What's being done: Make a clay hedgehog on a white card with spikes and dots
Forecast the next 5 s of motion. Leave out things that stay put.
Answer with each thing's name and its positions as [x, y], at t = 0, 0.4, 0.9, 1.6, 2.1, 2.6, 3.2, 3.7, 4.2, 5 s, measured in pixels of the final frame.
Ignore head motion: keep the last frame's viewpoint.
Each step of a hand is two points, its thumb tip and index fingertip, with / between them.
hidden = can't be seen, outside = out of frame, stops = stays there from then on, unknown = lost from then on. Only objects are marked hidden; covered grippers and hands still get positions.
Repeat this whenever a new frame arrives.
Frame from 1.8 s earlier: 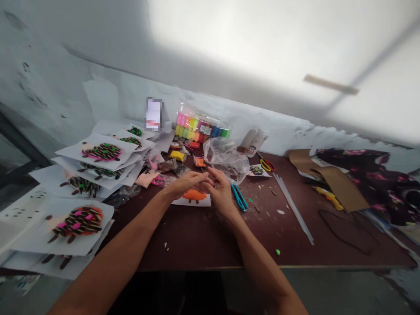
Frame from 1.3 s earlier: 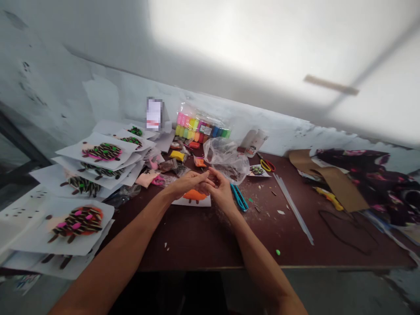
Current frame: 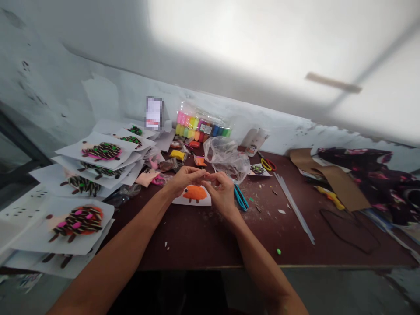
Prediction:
small brown clay ball: [205, 175] [207, 176] [206, 177] [207, 177] [207, 179] [204, 177] [193, 164] [195, 166] [200, 165] [198, 169]
left hand: [208, 171]/[209, 176] [210, 175]/[207, 180] [210, 177]/[207, 184] [210, 176]/[207, 185] [176, 164]/[172, 163] [178, 161]/[179, 163] [190, 168]/[191, 169] [193, 170]/[192, 172] [197, 168]/[202, 166] [199, 172]/[200, 173]
right hand: [204, 179]/[206, 182] [206, 178]/[206, 184] [205, 178]/[205, 183] [207, 178]/[205, 181] [208, 180]/[207, 183] [205, 179]/[202, 180] [194, 167]/[191, 168] [198, 172]/[190, 166] [201, 168]/[197, 166] [198, 172]/[198, 172]

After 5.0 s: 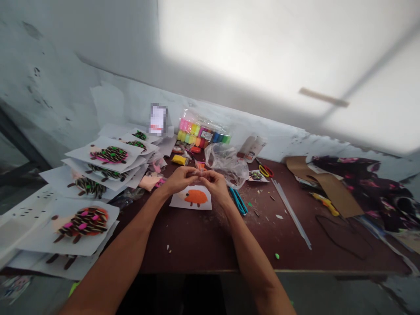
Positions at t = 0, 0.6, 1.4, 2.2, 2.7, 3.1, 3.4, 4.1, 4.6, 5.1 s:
clear bag of dark clay: [185, 175] [185, 175] [185, 175] [184, 163] [193, 174] [196, 176] stops
small brown clay ball: [199, 174] [199, 174] [178, 191] stops
left hand: [201, 177]/[201, 178] [201, 177]/[200, 177] [174, 166]/[175, 159] [181, 162]/[185, 162] [199, 172]/[199, 169] [198, 178]/[200, 174] stops
right hand: [199, 177]/[199, 177] [199, 176]/[200, 175] [188, 181]/[183, 177] [199, 177]/[195, 169] [202, 174]/[203, 176] [205, 172]/[205, 178] [204, 176]/[202, 179] [204, 177]/[203, 181] [203, 181]/[204, 179] [206, 180]/[208, 179]

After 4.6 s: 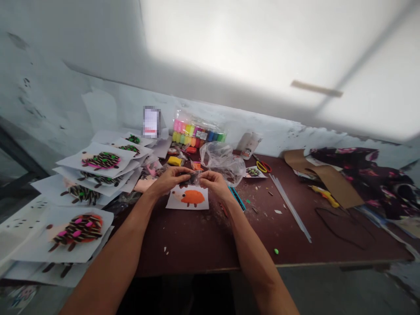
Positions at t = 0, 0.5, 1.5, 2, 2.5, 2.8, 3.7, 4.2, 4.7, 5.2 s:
clear bag of dark clay: [193, 177] [193, 177] [191, 179] [190, 179] [190, 181] [190, 180] [187, 172] [166, 167] [162, 172] [162, 172]
left hand: [193, 177]/[195, 174] [193, 178]/[196, 175] [196, 178]/[194, 175] [197, 178]/[192, 176] [197, 178]/[191, 178] [196, 179]/[191, 177] [192, 173]/[189, 170] [171, 169]/[176, 160] [199, 177]/[200, 174] [199, 176]/[199, 174]
right hand: [198, 180]/[199, 179] [202, 179]/[203, 178] [195, 181]/[194, 180] [195, 181]/[192, 182] [194, 181]/[191, 183] [195, 181]/[193, 185] [201, 175]/[199, 177] [199, 176]/[196, 178] [195, 177]/[195, 184] [195, 176]/[197, 181]

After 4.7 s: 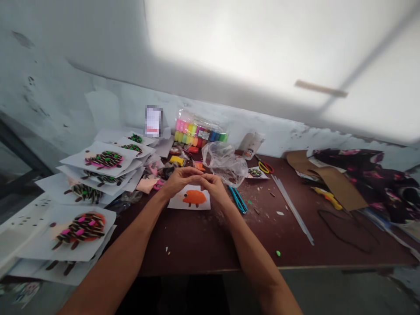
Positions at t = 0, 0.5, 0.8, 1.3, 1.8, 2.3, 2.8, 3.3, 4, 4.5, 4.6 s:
tiny black clay piece: [201, 176] [202, 175] [201, 175] [200, 173] [203, 174] [205, 175] [204, 175] [210, 179] [202, 183] [204, 183] [206, 188]
left hand: [202, 177]/[202, 175] [201, 177]/[201, 175] [201, 175]/[201, 175] [199, 171]/[201, 170] [192, 164]/[189, 166] [194, 166]/[190, 169] [197, 170]/[195, 167] [201, 175]/[198, 174] [207, 179]/[199, 184] [202, 180]/[200, 184] [197, 179]/[197, 180]
right hand: [197, 178]/[197, 185] [198, 177]/[199, 182] [199, 177]/[198, 180] [198, 180]/[195, 174] [205, 173]/[203, 169] [207, 168]/[207, 176] [207, 174]/[205, 175] [211, 180]/[209, 183] [201, 185]/[203, 185] [205, 186]/[205, 188] [207, 190]/[207, 192]

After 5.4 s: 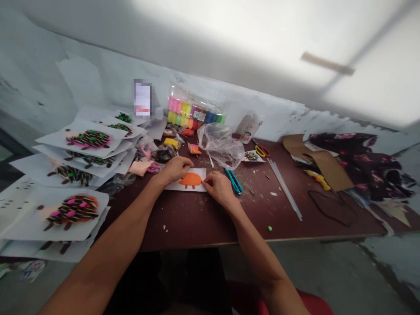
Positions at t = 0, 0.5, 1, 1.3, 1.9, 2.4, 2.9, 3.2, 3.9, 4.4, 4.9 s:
tiny black clay piece: [203, 182] [203, 181] [203, 180] [203, 180] [201, 181] [202, 181] [205, 177] [208, 175] [208, 172] [209, 173] [208, 177]
left hand: [187, 167]/[194, 168] [187, 168]/[194, 169] [185, 168]/[194, 170] [184, 169]/[194, 170] [183, 169]/[193, 171] [183, 169]/[193, 171] [182, 170]/[193, 171] [182, 167]/[193, 166] [176, 158]/[186, 156] [176, 155]/[184, 152] [180, 155]/[187, 155]
right hand: [203, 182]/[203, 185] [204, 182]/[202, 184] [206, 183]/[200, 181] [206, 182]/[201, 181] [204, 185]/[200, 185] [206, 186]/[201, 184] [209, 182]/[202, 180] [210, 178]/[205, 178] [210, 175]/[205, 174] [210, 175]/[206, 176] [209, 177]/[206, 180]

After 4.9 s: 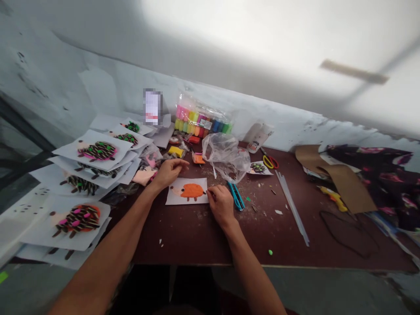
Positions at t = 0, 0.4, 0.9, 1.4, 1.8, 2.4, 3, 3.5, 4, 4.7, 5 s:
tiny black clay piece: [209, 190] [211, 187] [206, 190] [205, 191] [201, 189] [186, 188] hidden hidden hidden hidden hidden
left hand: [183, 166]/[189, 165] [179, 171]/[187, 171] [179, 177]/[189, 175] [180, 175]/[187, 174] [174, 172]/[185, 170] [180, 178]/[186, 178] stops
right hand: [209, 190]/[206, 193] [212, 189]/[208, 192] [207, 190]/[204, 195] [205, 191]/[203, 196] [201, 191]/[198, 191] [190, 195]/[186, 188] [189, 193]/[185, 186] [187, 192]/[183, 187] [189, 191]/[183, 188] [187, 190]/[183, 185] [189, 191]/[184, 184]

